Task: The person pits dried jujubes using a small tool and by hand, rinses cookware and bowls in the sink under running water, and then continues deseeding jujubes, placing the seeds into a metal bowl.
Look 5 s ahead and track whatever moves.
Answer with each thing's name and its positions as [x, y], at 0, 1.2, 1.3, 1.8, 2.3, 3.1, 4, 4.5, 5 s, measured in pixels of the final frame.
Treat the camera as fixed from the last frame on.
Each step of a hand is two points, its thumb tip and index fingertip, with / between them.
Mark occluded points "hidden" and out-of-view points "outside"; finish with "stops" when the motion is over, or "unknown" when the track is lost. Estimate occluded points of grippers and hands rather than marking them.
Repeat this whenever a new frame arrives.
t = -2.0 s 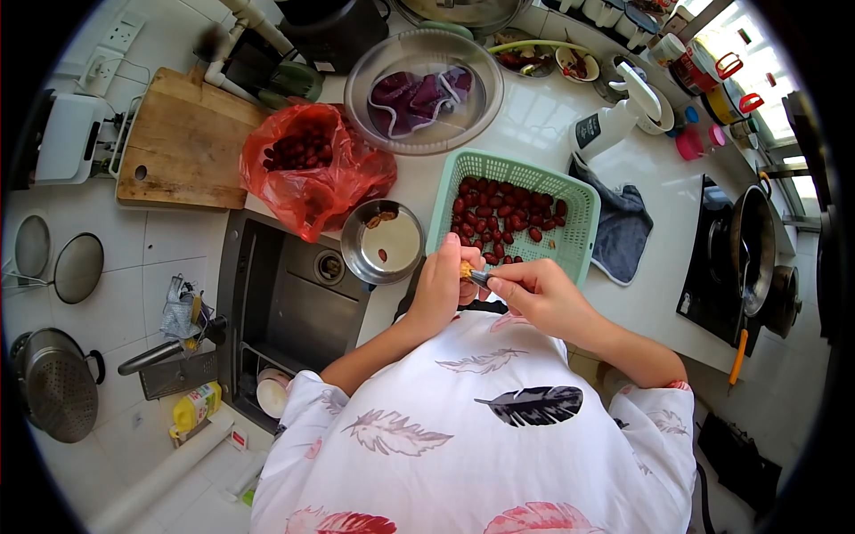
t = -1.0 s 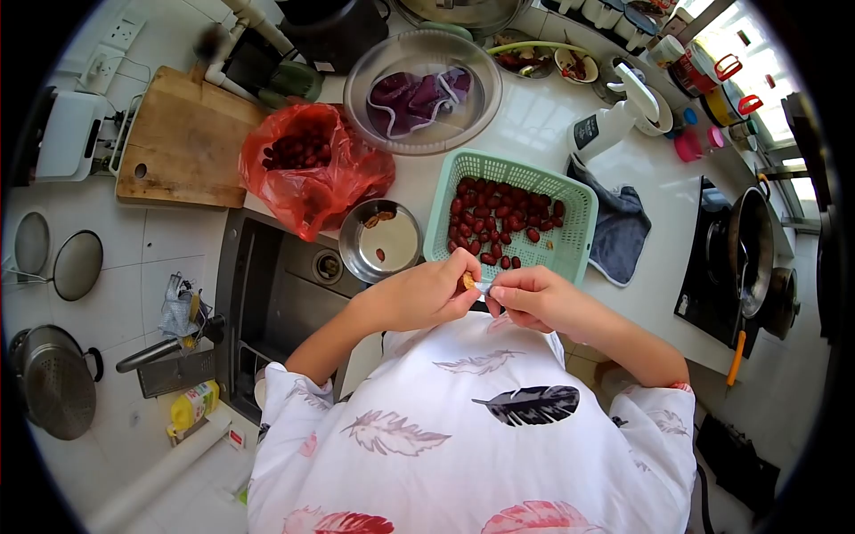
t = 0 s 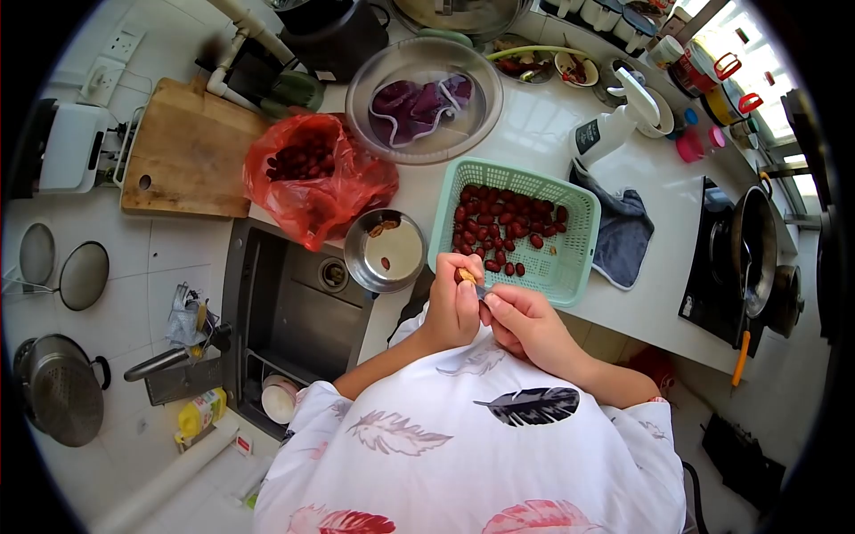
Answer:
small paring knife: [484, 294] [500, 341] [569, 305] [498, 279] [502, 299] [500, 288] [495, 272] [491, 288] [493, 277]
dried red jujube: [466, 276] [472, 317] [458, 311] [475, 308] [481, 313] hidden [490, 290] [485, 299] [484, 288]
left hand: [469, 285]/[472, 271] [467, 327]/[466, 311] [457, 320]/[456, 304] [470, 329]/[495, 313] [468, 330]/[497, 316] [480, 304]/[477, 295] [481, 304]/[484, 289] [477, 311]/[476, 296] [471, 301]/[469, 298]
right hand: [489, 300]/[488, 325] [508, 340]/[505, 364] [578, 303]/[564, 329] [484, 322]/[480, 288] [494, 324]/[498, 296] [492, 304]/[509, 283] [501, 302]/[500, 291] [499, 307]/[500, 302] [492, 293]/[482, 290]

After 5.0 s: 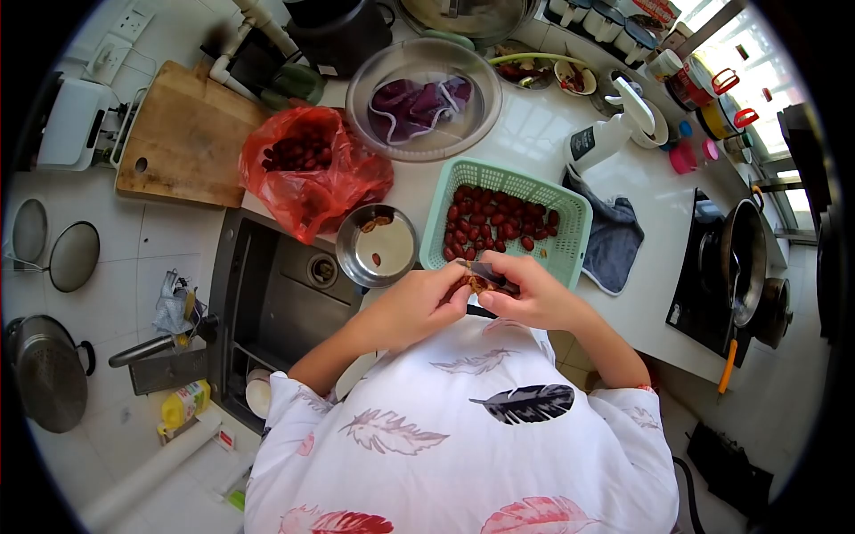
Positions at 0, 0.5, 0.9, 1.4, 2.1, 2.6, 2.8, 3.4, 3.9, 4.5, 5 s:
small paring knife: [486, 272] [492, 244] [476, 229] [467, 229] [455, 252] [425, 289] [419, 292] [410, 285] [408, 291] [415, 285] [407, 277]
dried red jujube: [477, 283] [474, 263] [448, 245] [437, 249] [442, 272] hidden hidden hidden hidden [403, 288] [403, 290]
left hand: [464, 295]/[462, 292] [444, 283]/[462, 283] [388, 253]/[381, 231] [432, 267]/[431, 253] [437, 277]/[432, 266] [434, 305]/[429, 292] [432, 311]/[423, 300] [413, 306]/[411, 304] [408, 309]/[402, 295] [399, 298]/[411, 297] [390, 302]/[386, 313]
right hand: [485, 288]/[475, 285] [478, 263]/[471, 274] [454, 250]/[447, 237] [440, 257]/[445, 254] [443, 270]/[452, 260] [435, 304]/[441, 293] [427, 311]/[431, 296] [412, 301]/[416, 290] [411, 304]/[408, 291] [412, 296]/[406, 285] [416, 287]/[414, 293]

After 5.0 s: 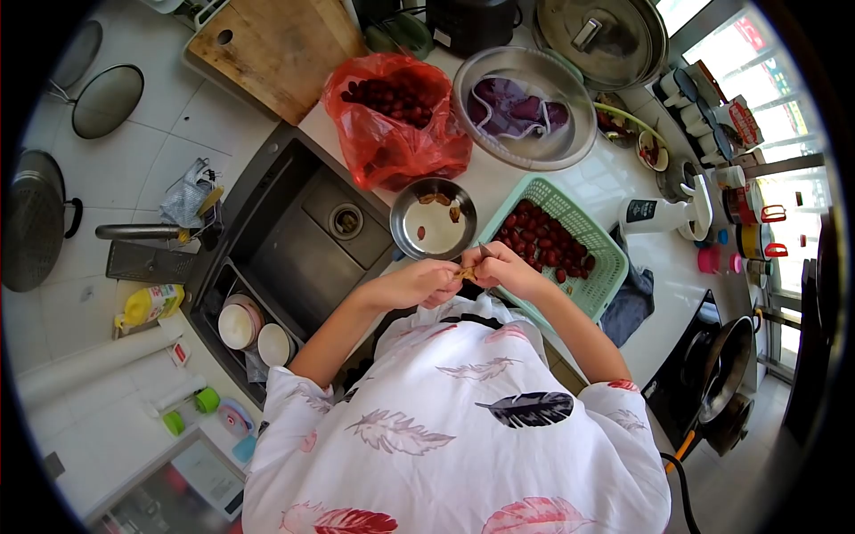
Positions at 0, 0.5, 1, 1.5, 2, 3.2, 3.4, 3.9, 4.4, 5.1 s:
small paring knife: [473, 263] [470, 252] [491, 235] [465, 214] [610, 260] [564, 236] [576, 248] [573, 282] [593, 260] [548, 285]
dried red jujube: [466, 274] [465, 263] [482, 250] [443, 202] hidden hidden hidden hidden hidden hidden
dried red jujube: hidden hidden hidden hidden hidden [501, 232] [508, 250] [516, 251] [523, 270] [524, 252]
left hand: [450, 280]/[442, 289] [460, 267]/[463, 274] [441, 258]/[439, 280] [417, 246]/[423, 240] [558, 299]/[561, 296] [502, 241]/[503, 217] [500, 261]/[503, 228] [506, 269]/[512, 241] [507, 272]/[523, 253] [514, 264]/[519, 245]
right hand: [479, 276]/[474, 280] [471, 273]/[471, 280] [485, 252]/[489, 264] [470, 226]/[460, 212] [600, 264]/[597, 254] [512, 234]/[516, 227] [524, 253]/[523, 249] [527, 260]/[539, 250] [540, 267]/[533, 264] [525, 261]/[542, 246]

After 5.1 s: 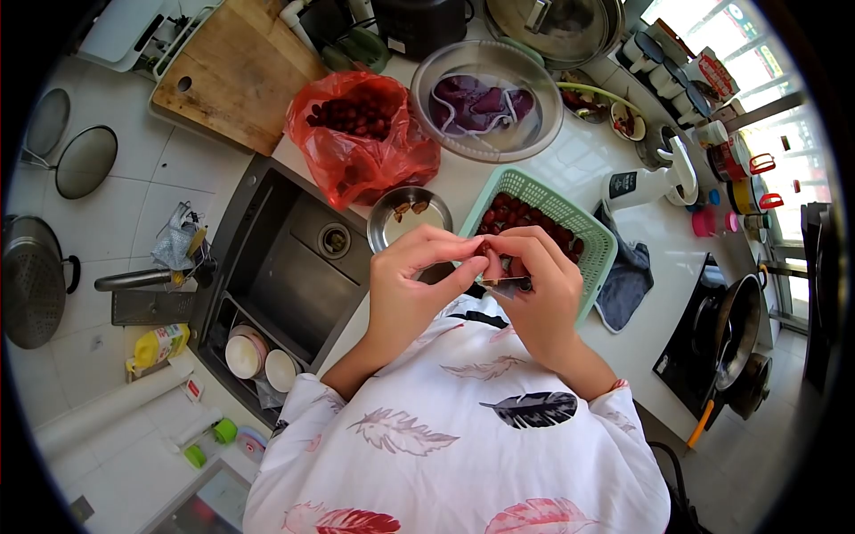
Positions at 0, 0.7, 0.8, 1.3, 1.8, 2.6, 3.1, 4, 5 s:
small paring knife: [510, 282] [551, 261] [549, 268] [520, 262] [560, 258] [528, 275] [559, 256] [521, 304] [521, 294]
dried red jujube: [482, 251] [482, 263] [484, 261] [488, 263] [482, 277] [492, 270] [475, 276] [491, 279] [514, 288]
left hand: [474, 264]/[477, 244] [472, 270]/[480, 253] [470, 267]/[477, 249] [475, 271]/[482, 253] [471, 273]/[481, 257] [475, 282]/[485, 263] [467, 272]/[482, 251] [488, 292]/[481, 259] [493, 296]/[499, 276]
right hand: [484, 260]/[497, 242] [497, 276]/[499, 261] [493, 274]/[499, 254] [492, 269]/[511, 262] [503, 279]/[502, 271] [498, 286]/[513, 272] [512, 285]/[512, 252] [517, 315]/[515, 302] [518, 312]/[521, 303]

